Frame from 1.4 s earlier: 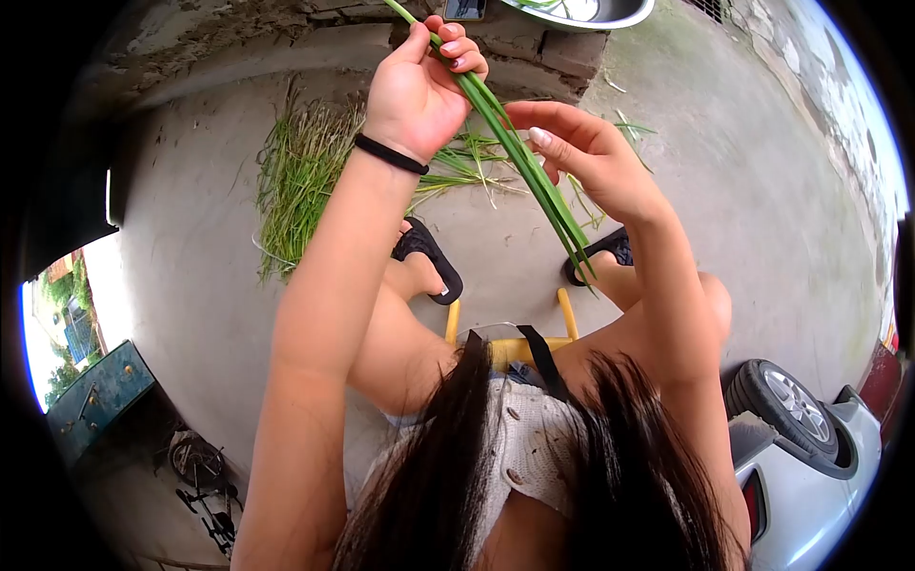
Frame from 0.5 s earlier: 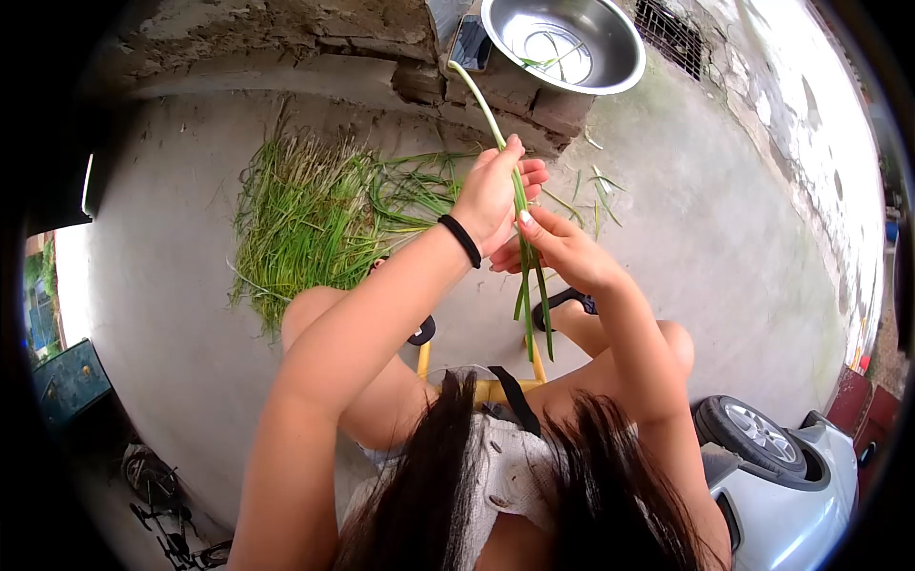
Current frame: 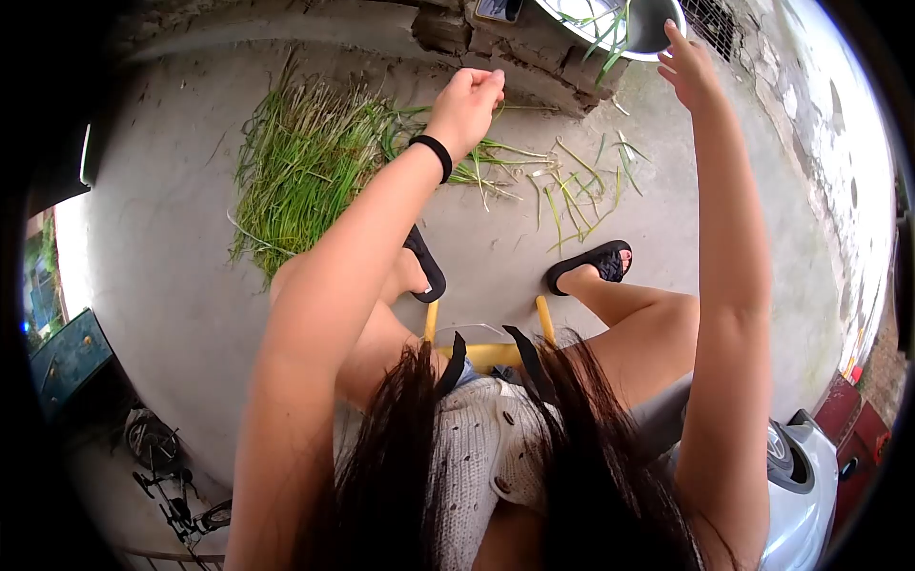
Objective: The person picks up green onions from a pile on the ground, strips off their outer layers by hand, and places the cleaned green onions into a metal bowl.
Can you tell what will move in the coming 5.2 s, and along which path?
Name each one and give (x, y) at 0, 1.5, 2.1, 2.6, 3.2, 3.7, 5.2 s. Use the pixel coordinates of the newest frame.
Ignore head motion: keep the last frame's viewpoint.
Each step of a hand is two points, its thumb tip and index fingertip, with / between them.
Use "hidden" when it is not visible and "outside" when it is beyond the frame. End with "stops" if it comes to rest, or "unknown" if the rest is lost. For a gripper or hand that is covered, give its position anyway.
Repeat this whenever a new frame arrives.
green onion: hidden (611, 184) (613, 168) (605, 180) (625, 182) (642, 173) (640, 218)
left hand: (503, 73)/(496, 82) (645, 130)/(643, 119) (650, 167)/(647, 166) (648, 179)/(647, 186) (656, 175)/(656, 184) (664, 174)/(668, 191) (663, 209)/(658, 238)
right hand: (663, 24)/(671, 42) (639, 204)/(633, 188) (687, 160)/(692, 164) (774, 176)/(771, 184) (681, 166)/(671, 164) (682, 164)/(670, 162) (780, 164)/(761, 162)

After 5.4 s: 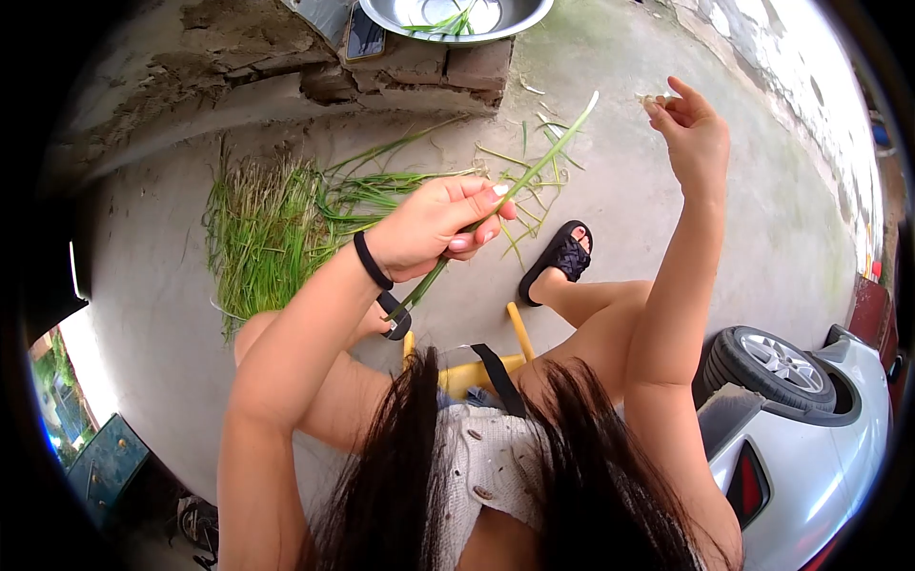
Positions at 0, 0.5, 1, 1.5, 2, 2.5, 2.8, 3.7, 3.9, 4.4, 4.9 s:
green onion: (500, 201) (485, 162) (411, 157) (421, 157) (392, 131) (363, 119) (418, 114) (473, 36) (473, 36) (473, 36) hidden
green onion: hidden hidden hidden hidden hidden hidden hidden hidden hidden (404, 168) (422, 158)
left hand: (498, 185)/(508, 218) (479, 147)/(497, 184) (364, 67)/(387, 82) (383, 82)/(403, 98) (336, 82)/(355, 88) (314, 81)/(337, 85) (393, 98)/(425, 93) (399, 232)/(399, 224) (423, 227)/(422, 224) (396, 168)/(401, 157) (416, 121)/(423, 112)
right hand: (652, 92)/(658, 89) (632, 71)/(623, 71) (425, 191)/(409, 197) (449, 206)/(434, 196) (435, 190)/(413, 195) (477, 201)/(463, 192) (462, 152)/(453, 160) (498, 174)/(509, 150) (521, 156)/(529, 128) (517, 166)/(522, 136) (450, 201)/(452, 146)

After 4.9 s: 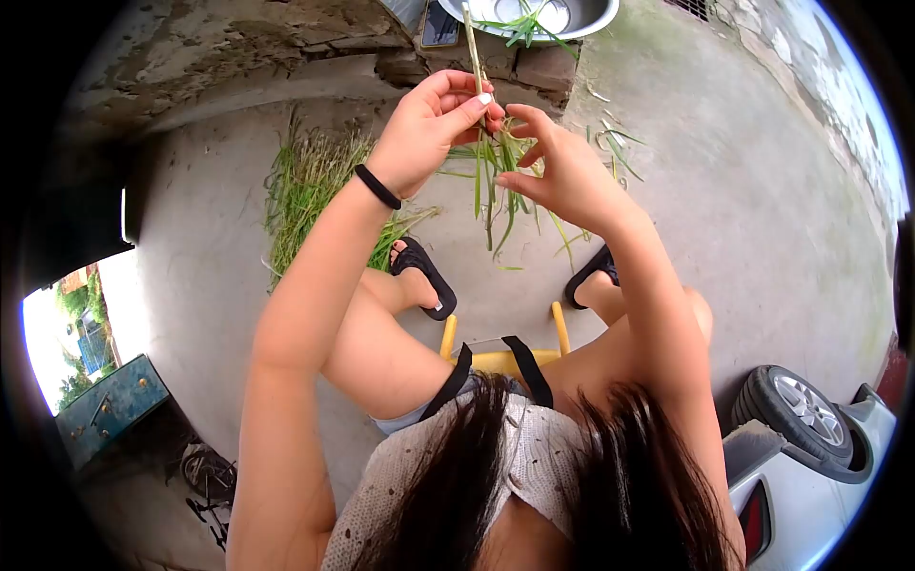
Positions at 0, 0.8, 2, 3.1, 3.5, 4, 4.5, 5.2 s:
green onion: (485, 131) (473, 135) (551, 152) (537, 145) (538, 146) (541, 135) (547, 142) (546, 141)
left hand: (482, 97)/(489, 91) (473, 69)/(480, 73) (555, 138)/(579, 159) (541, 127)/(560, 152) (539, 117)/(570, 141) (544, 129)/(557, 142) (550, 128)/(562, 147) (544, 149)/(543, 153)
right hand: (507, 174)/(513, 125) (476, 132)/(480, 104) (576, 132)/(568, 131) (561, 123)/(557, 124) (570, 108)/(567, 113) (696, 81)/(682, 75) (606, 86)/(608, 96) (742, 103)/(742, 107)

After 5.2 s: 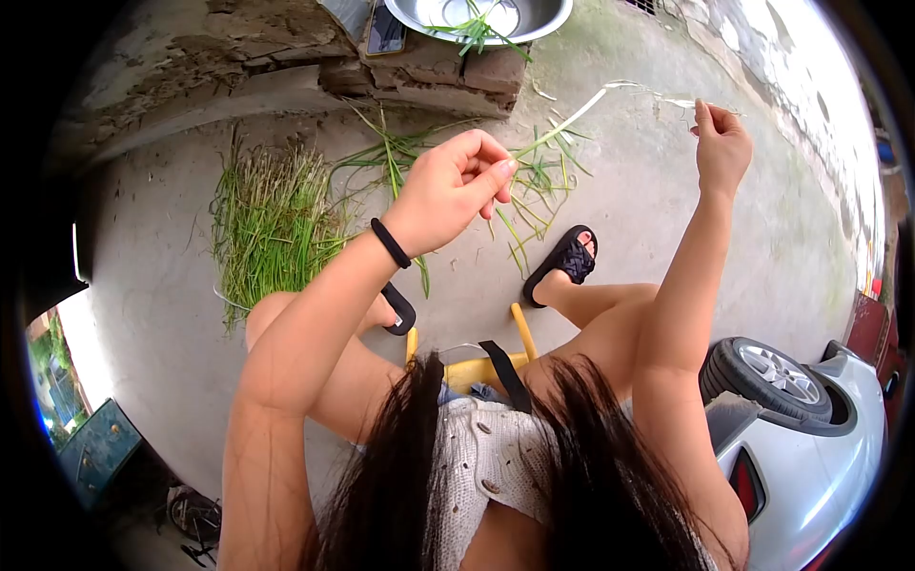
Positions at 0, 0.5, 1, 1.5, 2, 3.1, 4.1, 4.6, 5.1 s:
green onion: (512, 157) (516, 175) (501, 161) (489, 127) (537, 138) (443, 119) (357, 94) (447, 51) hidden
left hand: (511, 166)/(509, 170) (515, 184)/(503, 182) (506, 169)/(492, 165) (490, 139)/(503, 147) (507, 150)/(524, 160) (428, 83)/(444, 78) (340, 64)/(353, 62) (461, 17)/(470, 22) (394, 166)/(389, 166)
right hand: (703, 104)/(701, 107) (643, 84)/(628, 101) (617, 121)/(627, 106) (657, 75)/(626, 62) (549, 94)/(543, 94) (487, 137)/(452, 157) (531, 154)/(526, 128) (510, 91)/(525, 77) (558, 137)/(572, 110)

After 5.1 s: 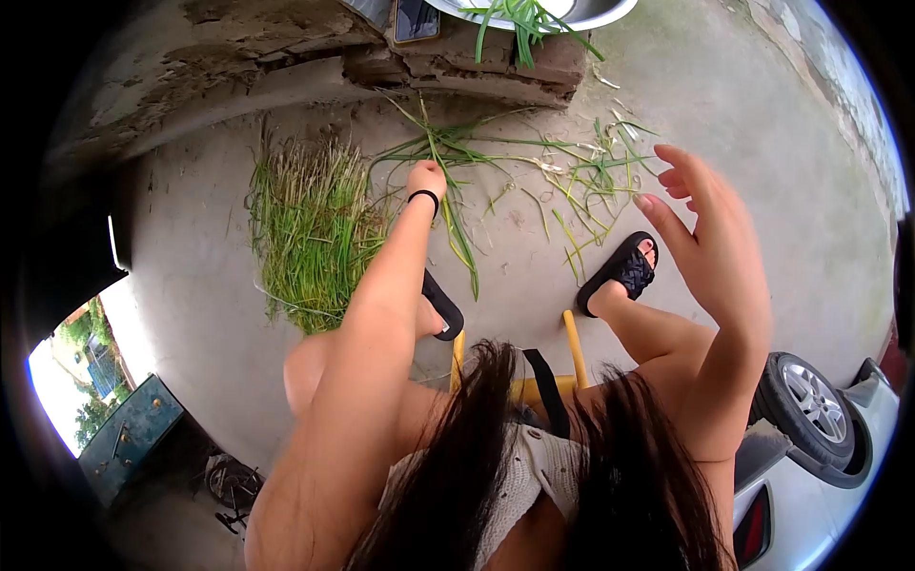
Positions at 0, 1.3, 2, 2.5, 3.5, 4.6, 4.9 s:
green onion: (435, 174) (541, 222) (561, 233) (579, 223) (577, 234) (580, 246) (576, 261)
left hand: (438, 165)/(434, 165) (528, 260)/(521, 238) (478, 158)/(491, 160) (578, 221)/(585, 172) (589, 237)/(586, 216) (584, 254)/(575, 222) (575, 263)/(571, 236)
right hand: (648, 197)/(667, 156) (546, 232)/(555, 219) (560, 240)/(567, 238) (593, 221)/(584, 223) (631, 166)/(622, 169) (602, 248)/(608, 238) (733, 179)/(718, 190)

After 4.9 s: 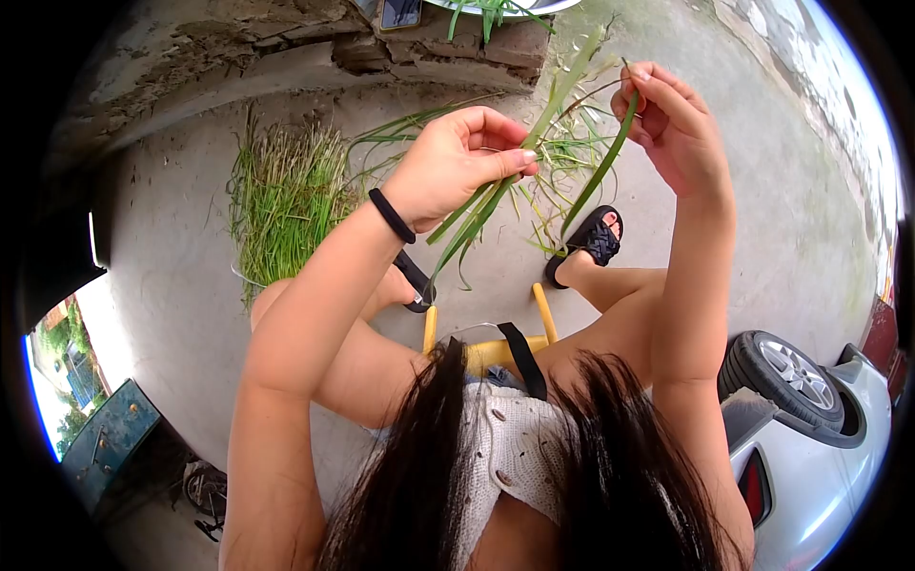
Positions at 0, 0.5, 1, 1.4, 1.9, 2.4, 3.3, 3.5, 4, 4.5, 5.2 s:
green onion: (525, 150) (526, 148) (532, 142) (526, 133) (526, 134) (526, 136) (540, 153) (537, 152) (531, 152) (440, 106) (455, 102)
left hand: (525, 153)/(521, 138) (525, 141)/(542, 129) (525, 132)/(546, 125) (519, 118)/(538, 113) (522, 119)/(537, 116) (515, 111)/(543, 117) (540, 134)/(551, 168) unknown
right hand: (642, 74)/(632, 83) (593, 101)/(602, 100) (561, 112)/(553, 110) (559, 108)/(550, 107) (556, 107)/(550, 108) (564, 94)/(559, 98) (726, 57)/(714, 56) (730, 72)/(726, 81) (654, 60)/(640, 68) (516, 116)/(501, 112) (482, 148)/(490, 123)

